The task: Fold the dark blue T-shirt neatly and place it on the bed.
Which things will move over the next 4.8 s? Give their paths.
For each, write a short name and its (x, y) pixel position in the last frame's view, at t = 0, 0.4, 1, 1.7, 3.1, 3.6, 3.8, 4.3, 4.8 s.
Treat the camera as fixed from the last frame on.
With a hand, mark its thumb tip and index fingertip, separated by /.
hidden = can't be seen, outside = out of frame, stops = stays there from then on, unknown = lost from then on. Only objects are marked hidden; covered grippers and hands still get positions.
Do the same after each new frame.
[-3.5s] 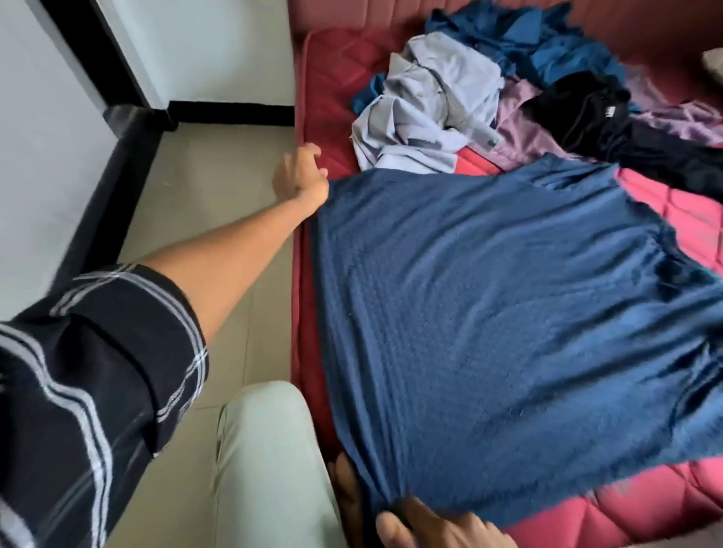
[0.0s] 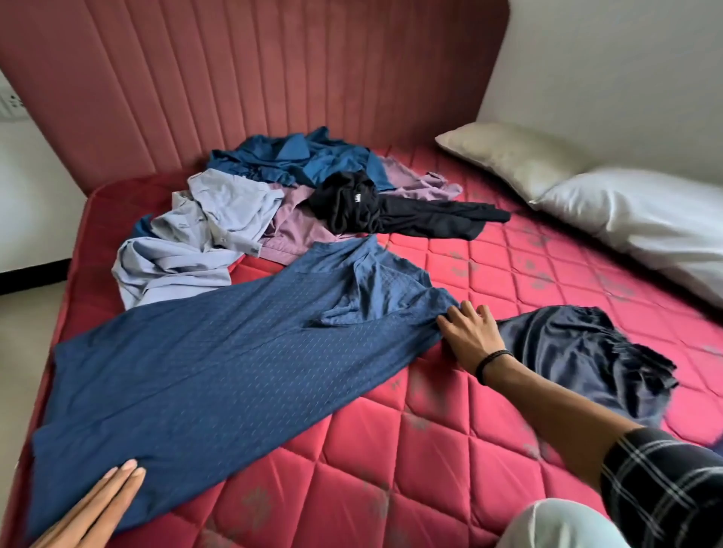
dark blue T-shirt: hidden hidden (280, 446) (302, 444) (299, 429) (291, 425) (305, 451) (304, 483) (281, 480)

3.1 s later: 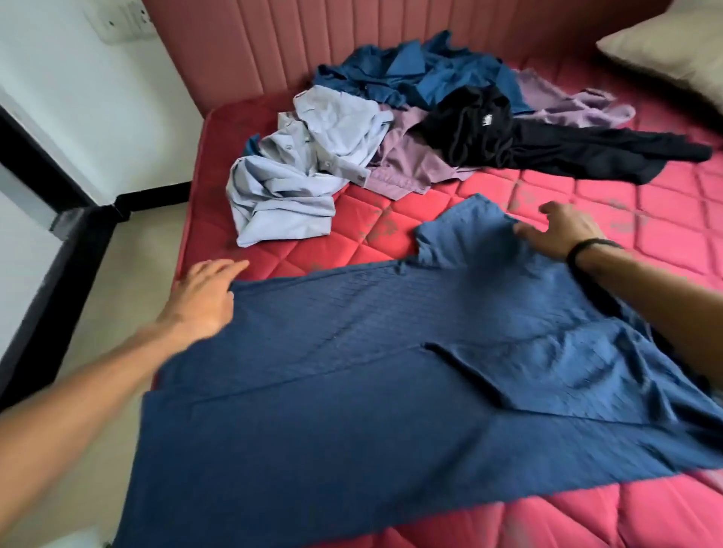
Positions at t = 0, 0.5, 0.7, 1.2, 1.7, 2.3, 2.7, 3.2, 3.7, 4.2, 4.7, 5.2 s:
dark blue T-shirt: (395, 379) (392, 376) (411, 409) (411, 445) (381, 431) (411, 431) (417, 454) (462, 453) (526, 423) (488, 417) (494, 414) (386, 420)
left hand: (228, 298)/(240, 266) (195, 323)/(183, 313) (172, 415)/(160, 390) (265, 504)/(246, 487) (542, 407)/(524, 373) (177, 440)/(131, 471) (175, 479)/(134, 473) (186, 460)/(203, 430) (372, 420)/(364, 378) (473, 426)/(436, 365) (499, 445)/(458, 376) (296, 382)/(379, 389)

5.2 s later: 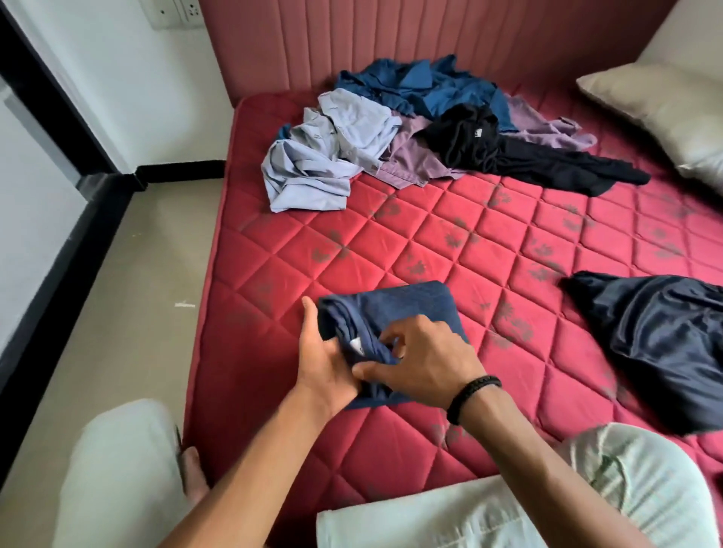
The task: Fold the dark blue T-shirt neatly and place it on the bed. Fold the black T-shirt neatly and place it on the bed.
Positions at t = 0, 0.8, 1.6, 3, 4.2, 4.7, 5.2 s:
dark blue T-shirt: (390, 322) (392, 351) (380, 363) (692, 339) hidden (693, 326) (693, 326)
black T-shirt: (508, 151) (508, 151) (508, 151) (508, 151) (508, 151) (482, 194) (429, 294)
left hand: (331, 290)/(384, 310) (348, 376)/(330, 381) (353, 362)/(355, 365) (643, 301)/(629, 292) (379, 234)/(367, 214) (383, 233)/(377, 212) (377, 360)/(426, 326)
right hand: (369, 349)/(392, 335) (380, 301)/(395, 296) (412, 343)/(425, 351) outside (456, 189)/(452, 180) (432, 267)/(440, 257) (462, 437)/(454, 396)

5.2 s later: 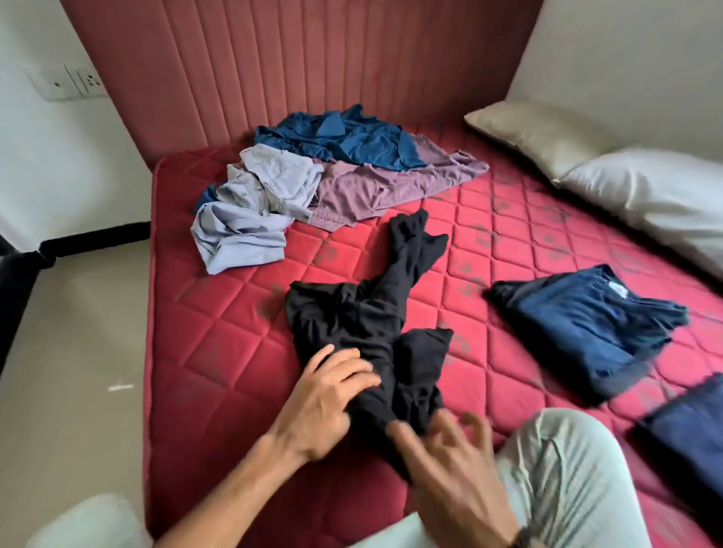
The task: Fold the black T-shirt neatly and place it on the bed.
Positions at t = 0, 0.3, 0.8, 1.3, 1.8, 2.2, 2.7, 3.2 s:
black T-shirt: (373, 333) (424, 271) (361, 74) (480, 102) outside (642, 27) (384, 313) (311, 339)
left hand: (337, 406)/(376, 363) (369, 264)/(359, 230) unknown
right hand: (424, 462)/(410, 425) (538, 222)/(540, 198) outside outside unknown

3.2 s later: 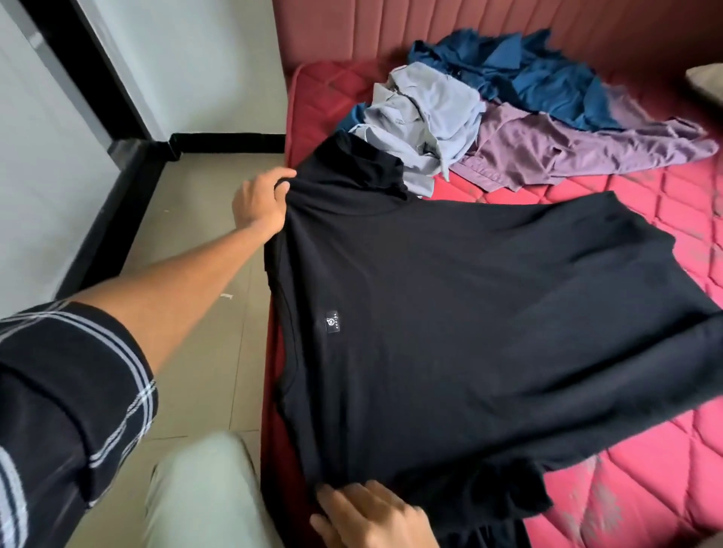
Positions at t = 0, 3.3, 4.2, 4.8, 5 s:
black T-shirt: (480, 333) hidden (460, 290) (495, 352) (506, 361)

